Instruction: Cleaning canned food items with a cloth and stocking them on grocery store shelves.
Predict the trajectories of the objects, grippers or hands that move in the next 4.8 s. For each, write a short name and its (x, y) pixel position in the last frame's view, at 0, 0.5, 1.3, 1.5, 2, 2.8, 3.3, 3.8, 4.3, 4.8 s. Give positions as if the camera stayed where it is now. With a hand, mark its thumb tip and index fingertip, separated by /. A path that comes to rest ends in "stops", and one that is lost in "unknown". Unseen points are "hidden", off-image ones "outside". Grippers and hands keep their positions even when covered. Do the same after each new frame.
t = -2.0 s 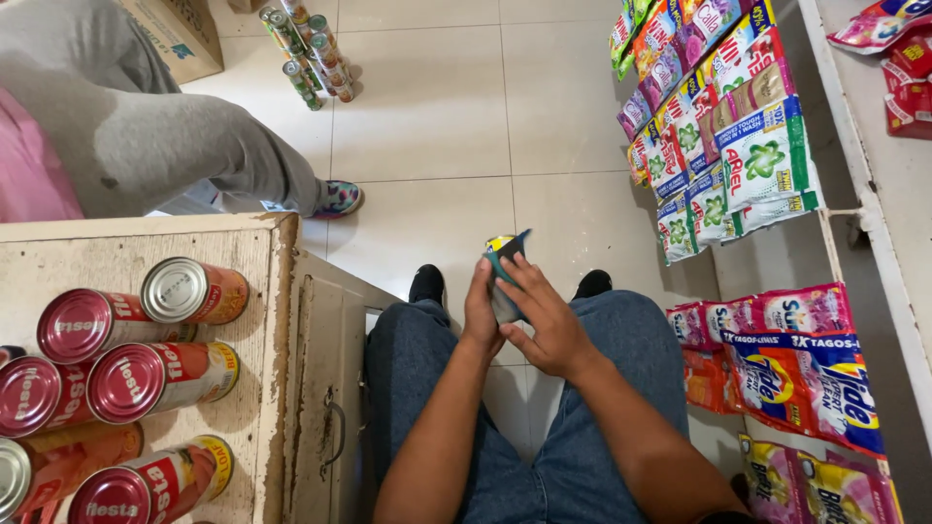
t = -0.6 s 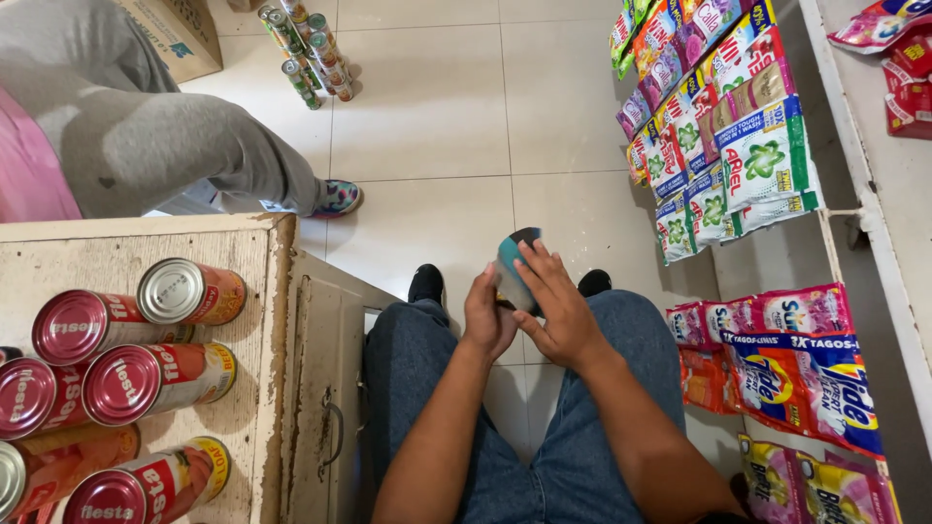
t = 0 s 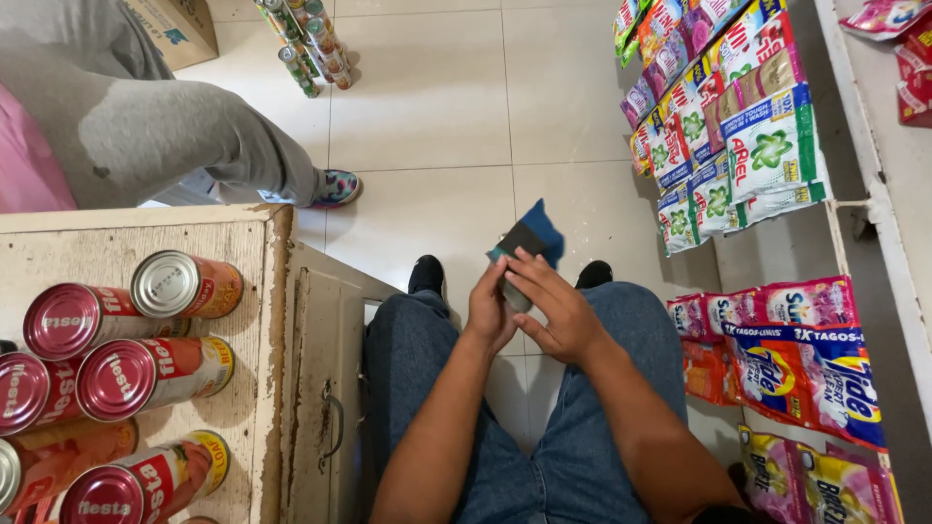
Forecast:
blue, black and teal cloth: (529, 245) (511, 253) (506, 260) (517, 248) (509, 263) (514, 259) (533, 262) (517, 254) (512, 261) (529, 256)
small yellow Argentina corned beef can: (500, 262) (495, 236) (494, 239) (495, 240) (496, 242) (501, 240) (500, 242) (500, 243) (500, 245) hidden
left hand: (499, 259)/(526, 247) (486, 258)/(509, 241) (473, 255)/(506, 242) (498, 263)/(521, 247) (478, 254)/(509, 243) (491, 257)/(517, 243) (524, 273)/(543, 254) (500, 265)/(516, 242) (484, 257)/(513, 250) (499, 260)/(530, 244)
right hand: (513, 313)/(511, 270) (510, 309)/(509, 275) (515, 309)/(513, 275) (520, 302)/(522, 261) (522, 305)/(518, 278) (527, 297)/(525, 274) (532, 289)/(537, 250) (530, 297)/(526, 268) (518, 308)/(515, 288) (532, 290)/(532, 256)

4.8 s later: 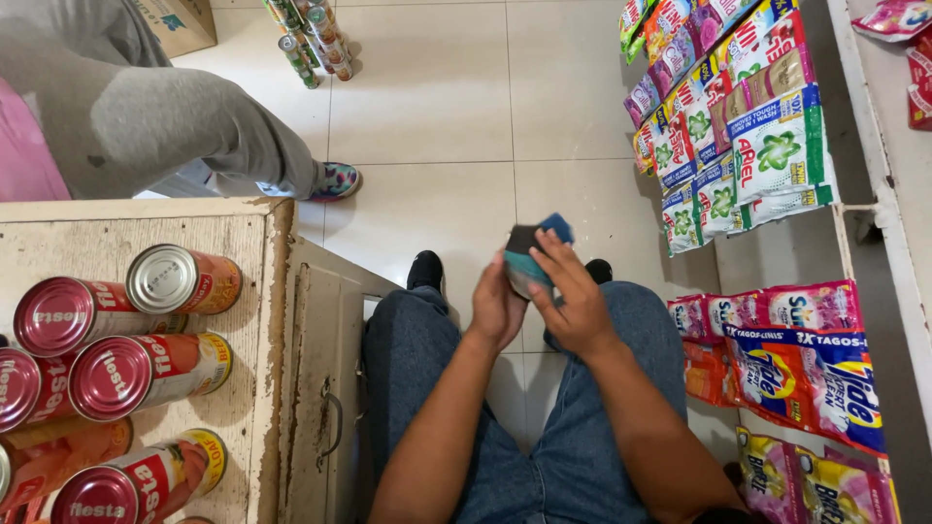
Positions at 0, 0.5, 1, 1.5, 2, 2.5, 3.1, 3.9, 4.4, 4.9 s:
left hand: (499, 254)/(531, 239) (511, 262)/(540, 251) (494, 254)/(531, 248) (518, 271)/(530, 248) (517, 261)/(533, 238) (497, 255)/(532, 250) (495, 254)/(529, 244) (489, 253)/(526, 249) (492, 256)/(527, 247) (497, 256)/(528, 251)
right hand: (533, 285)/(533, 251) (524, 289)/(527, 250) (503, 307)/(505, 262) (517, 296)/(531, 243) (519, 296)/(531, 244) (520, 305)/(522, 259) (517, 301)/(523, 250) (513, 319)/(510, 272) stops

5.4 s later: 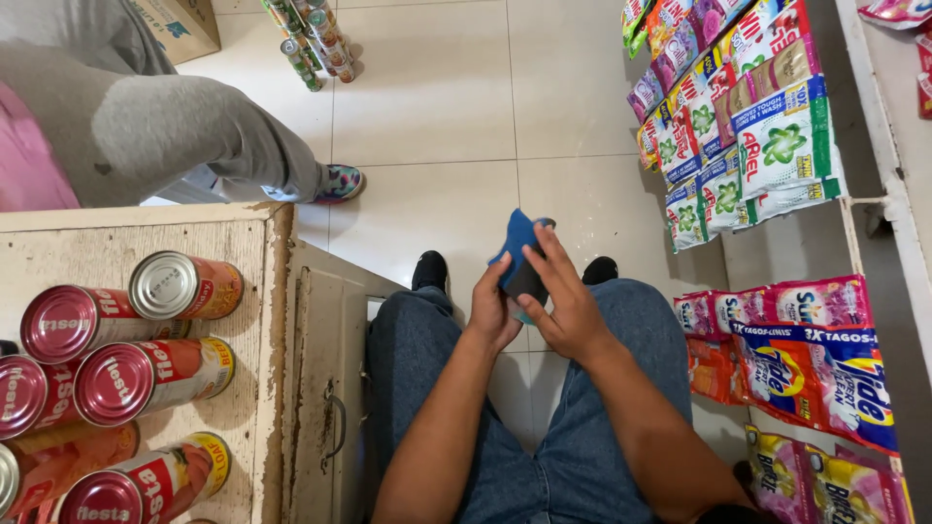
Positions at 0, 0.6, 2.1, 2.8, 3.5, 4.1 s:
right hand: (516, 300)/(520, 253) (512, 296)/(524, 240) (526, 293)/(520, 248) (529, 300)/(525, 244) (537, 297)/(520, 258) (549, 292)/(521, 258)

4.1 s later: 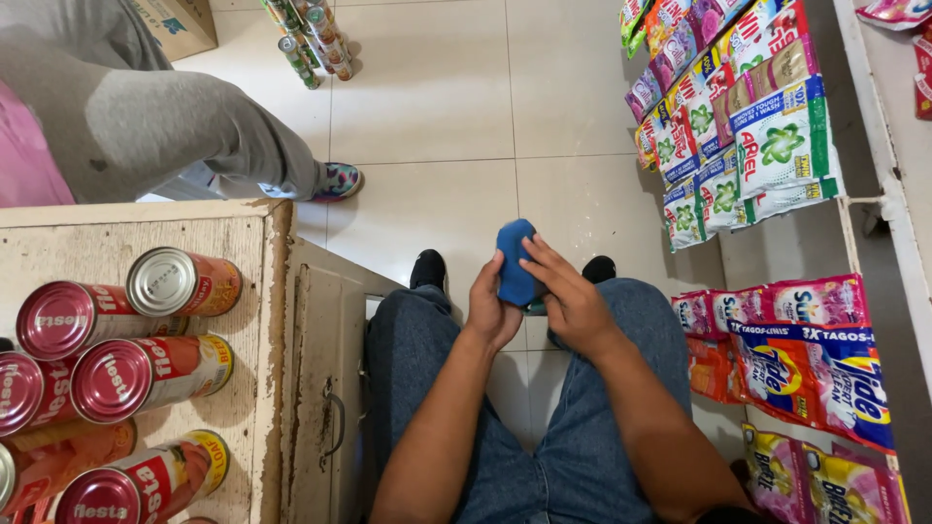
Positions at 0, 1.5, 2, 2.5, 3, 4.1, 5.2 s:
blue, black and teal cloth: (515, 262) (513, 258) (535, 260) (521, 261) (524, 258) stops
left hand: (495, 253)/(525, 240) (491, 252)/(516, 243) (537, 293)/(538, 255) (528, 286)/(522, 246) (526, 283)/(519, 252) (521, 274)/(508, 237) (529, 275)/(517, 241)
right hand: (549, 293)/(522, 259) (502, 308)/(514, 247) (533, 291)/(534, 257) (520, 297)/(517, 260) (521, 297)/(518, 260) (529, 280)/(536, 247) (525, 281)/(530, 243)

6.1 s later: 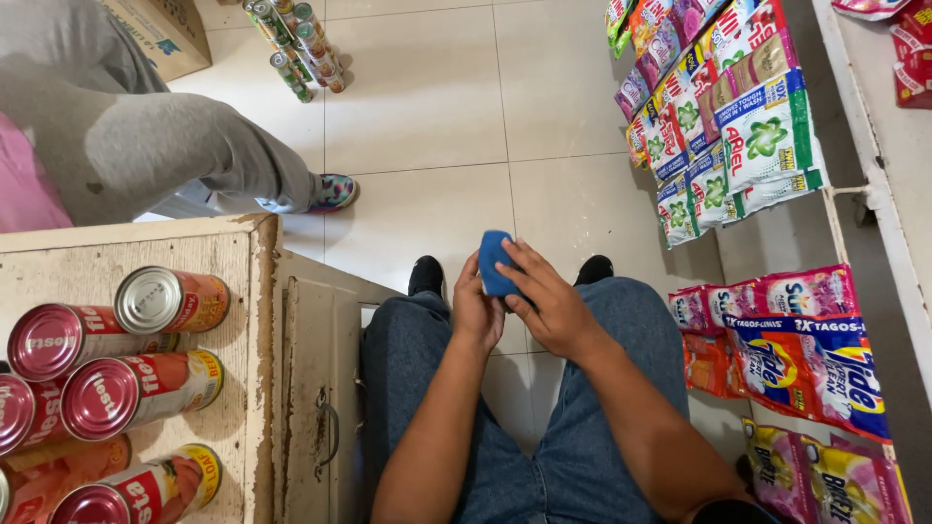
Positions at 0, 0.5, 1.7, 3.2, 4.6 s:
blue, black and teal cloth: (497, 262) (581, 270) hidden hidden (532, 332)
small yellow Argentina corned beef can: (482, 271) (547, 249) hidden hidden hidden
left hand: (493, 275)/(490, 241) (530, 240)/(549, 226) unknown
right hand: (506, 299)/(496, 263) (612, 283)/(604, 273) unknown

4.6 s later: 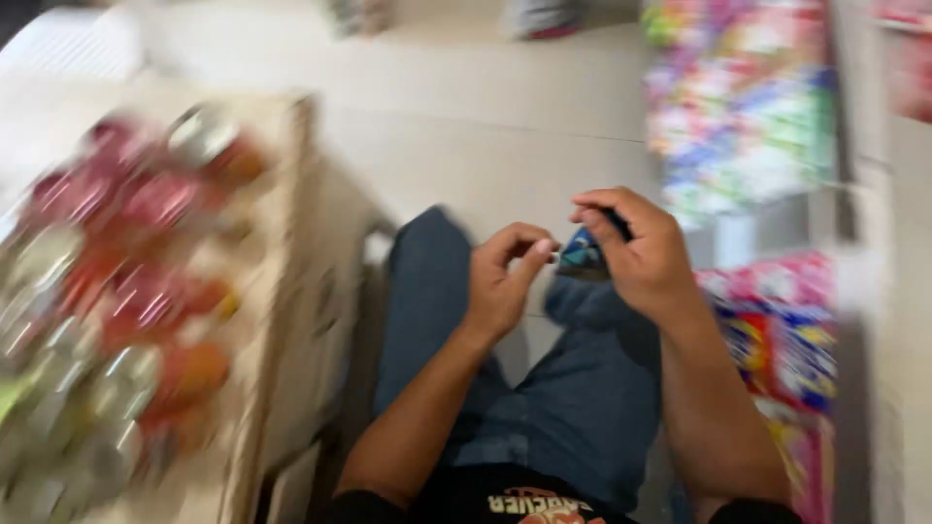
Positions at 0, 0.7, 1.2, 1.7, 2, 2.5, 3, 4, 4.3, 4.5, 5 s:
blue, black and teal cloth: (585, 247) (236, 385) (367, 336) (584, 249) (621, 248) (597, 271) (583, 264) (584, 222) (585, 223) (581, 223) (584, 234)
small yellow Argentina corned beef can: hidden (33, 438) (80, 436) (549, 251) (581, 259) (585, 255) (569, 241) (560, 227) stops
left hand: (551, 250)/(554, 251) (166, 438)/(84, 461) (151, 416)/(70, 443) (563, 281)/(559, 232) (583, 287)/(589, 265) (587, 281)/(594, 257) (577, 262)/(577, 243) (567, 234)/(574, 233) (569, 235)/(576, 232) (560, 236)/(569, 230) (553, 233)/(573, 234)
right hand: (589, 222)/(580, 207) (234, 381)/(234, 377) (368, 322)/(351, 294) (599, 235)/(602, 237) (619, 256)/(620, 252) (599, 264)/(597, 249) (595, 271)/(588, 268) (554, 270)/(566, 253) (554, 271)/(563, 254) (557, 272)/(563, 261) (570, 264)/(584, 237)

